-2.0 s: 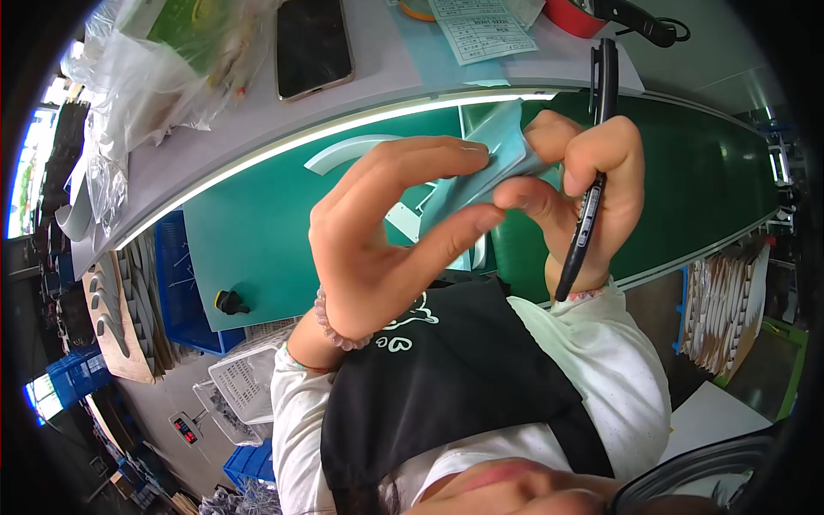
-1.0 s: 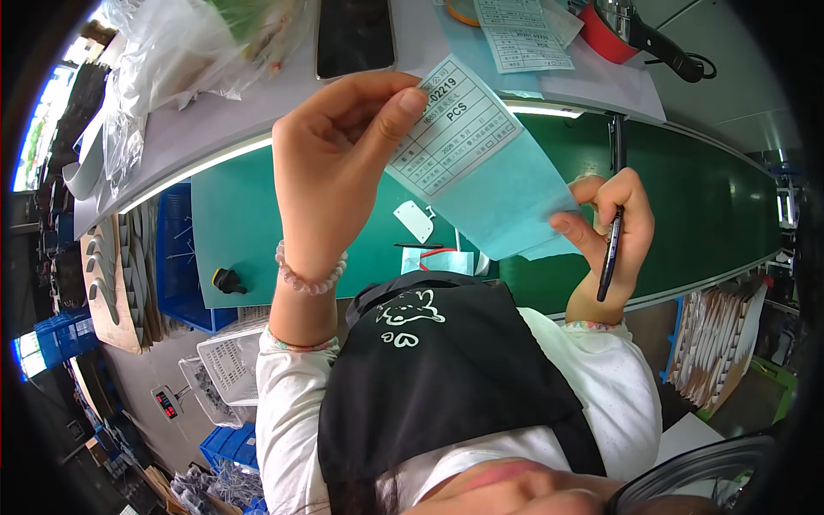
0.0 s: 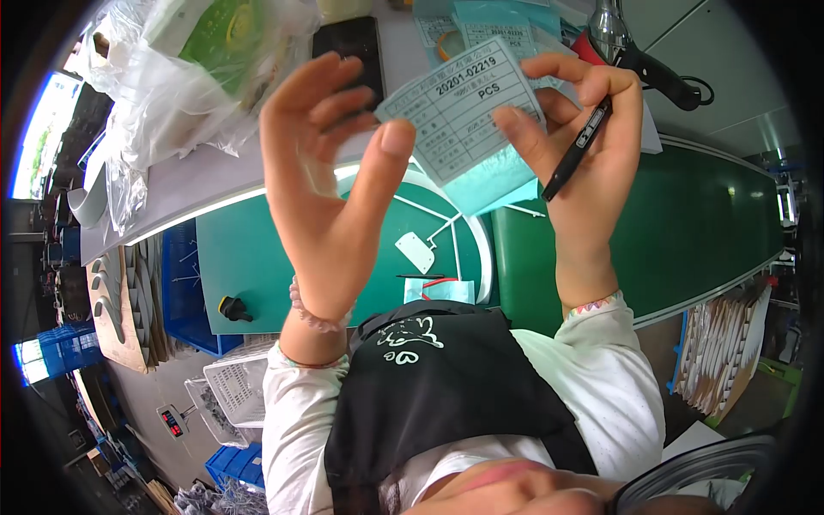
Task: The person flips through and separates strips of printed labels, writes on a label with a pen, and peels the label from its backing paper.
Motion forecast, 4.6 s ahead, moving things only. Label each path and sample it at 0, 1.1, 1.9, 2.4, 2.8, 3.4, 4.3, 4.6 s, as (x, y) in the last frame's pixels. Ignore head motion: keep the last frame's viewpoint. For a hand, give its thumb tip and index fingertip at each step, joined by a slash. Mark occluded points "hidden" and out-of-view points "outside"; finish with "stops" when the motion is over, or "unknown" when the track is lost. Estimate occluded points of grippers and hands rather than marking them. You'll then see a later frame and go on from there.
black marker pen: (587, 134) (504, 5) (422, 0) (480, 10) (486, 93) (496, 43) hidden hidden
white printed label: (460, 111) (431, 89) (429, 85) (427, 87) (421, 87) (428, 91) hidden hidden
light blue backing paper strip: (492, 178) (486, 175) (499, 158) (502, 161) (496, 165) (498, 170) (502, 160) (502, 160)
black pen cap: (619, 57) hidden (451, 44) stops
left hand: (409, 125)/(336, 60) (440, 147)/(441, 113) (444, 142)/(442, 106) (437, 145)/(439, 109) (417, 146)/(419, 111) (427, 147)/(426, 115) (431, 146)/(407, 128) (438, 157)/(414, 148)
right hand: (498, 117)/(577, 95) outside/(470, 2) outside (438, 6)/(441, 17) (448, 94)/(454, 80) (445, 17)/(448, 60) (403, 57)/(416, 62) (419, 57)/(432, 62)

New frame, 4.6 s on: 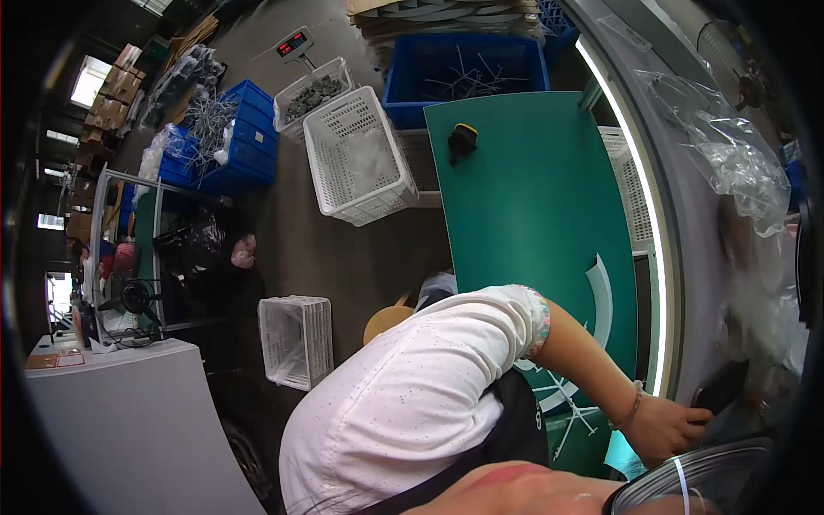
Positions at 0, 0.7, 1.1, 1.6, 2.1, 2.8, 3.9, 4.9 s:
black marker pen: hidden (692, 481) (690, 492) (690, 489) (690, 491) stops
left hand: (655, 464)/(665, 448) (658, 464)/(676, 458) (660, 462)/(679, 459) (661, 460)/(679, 456) stops
right hand: (708, 432)/(703, 440) (704, 460)/(691, 474) (702, 459)/(692, 470) (700, 455)/(690, 469) (702, 456)/(692, 466) (701, 458)/(691, 469) stops

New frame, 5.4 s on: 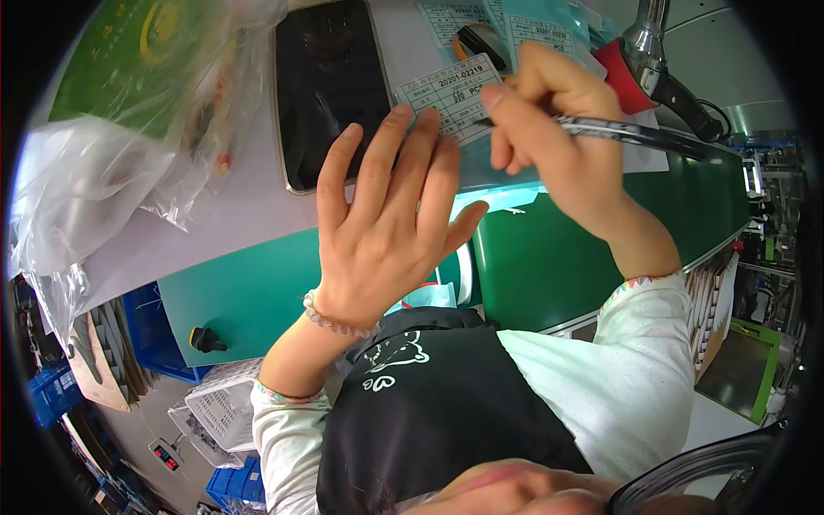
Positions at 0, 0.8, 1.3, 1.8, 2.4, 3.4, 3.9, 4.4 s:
black marker pen: (592, 127) (559, 124) (558, 127) (559, 125) (561, 122) (567, 121) stops
right hand: (490, 95)/(527, 127) (460, 106)/(503, 132) (461, 111)/(508, 134) (463, 106)/(503, 133) (468, 111)/(510, 134) (473, 105)/(514, 129) stops

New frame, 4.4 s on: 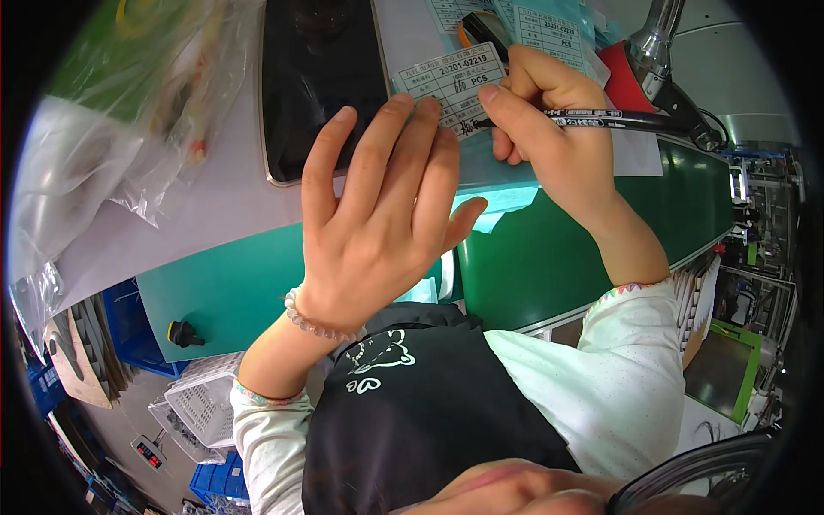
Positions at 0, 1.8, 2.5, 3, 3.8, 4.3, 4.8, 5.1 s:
black marker pen: (583, 118) (586, 117) (588, 117) (589, 114) (593, 109) (622, 101) (568, 59) (651, 50)
white printed label: (455, 90) (455, 90) (455, 90) (455, 90) (455, 90) (455, 90) (459, 79) (495, 30)
right hand: (483, 95)/(524, 123) (488, 94)/(529, 121) (490, 91)/(532, 121) (496, 91)/(534, 120) (508, 86)/(540, 114) (540, 52)/(558, 75) (491, 44)/(509, 33) (569, 17)/(597, 6)

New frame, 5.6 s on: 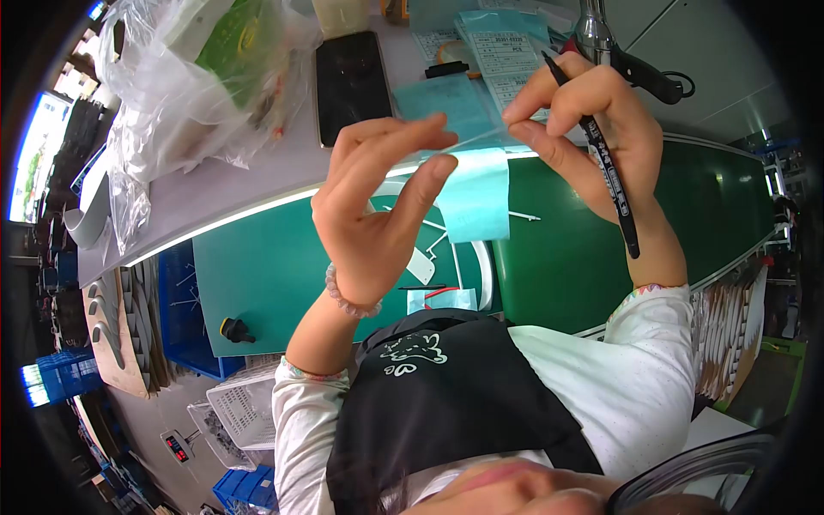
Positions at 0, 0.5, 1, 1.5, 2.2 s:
black marker pen: (597, 152) (607, 114) (546, 95) (570, 166) (603, 374)
white printed label: (470, 139) (464, 164) (454, 181) (434, 181) (458, 256)
left hand: (452, 161)/(437, 128) (427, 179)/(416, 165) (407, 185)/(414, 176) (388, 182)/(383, 186) (384, 315)/(383, 332)
right hand: (523, 131)/(552, 121) (536, 88)/(551, 78) (495, 84)/(499, 71) (494, 179)/(496, 138) (515, 304)/(558, 383)

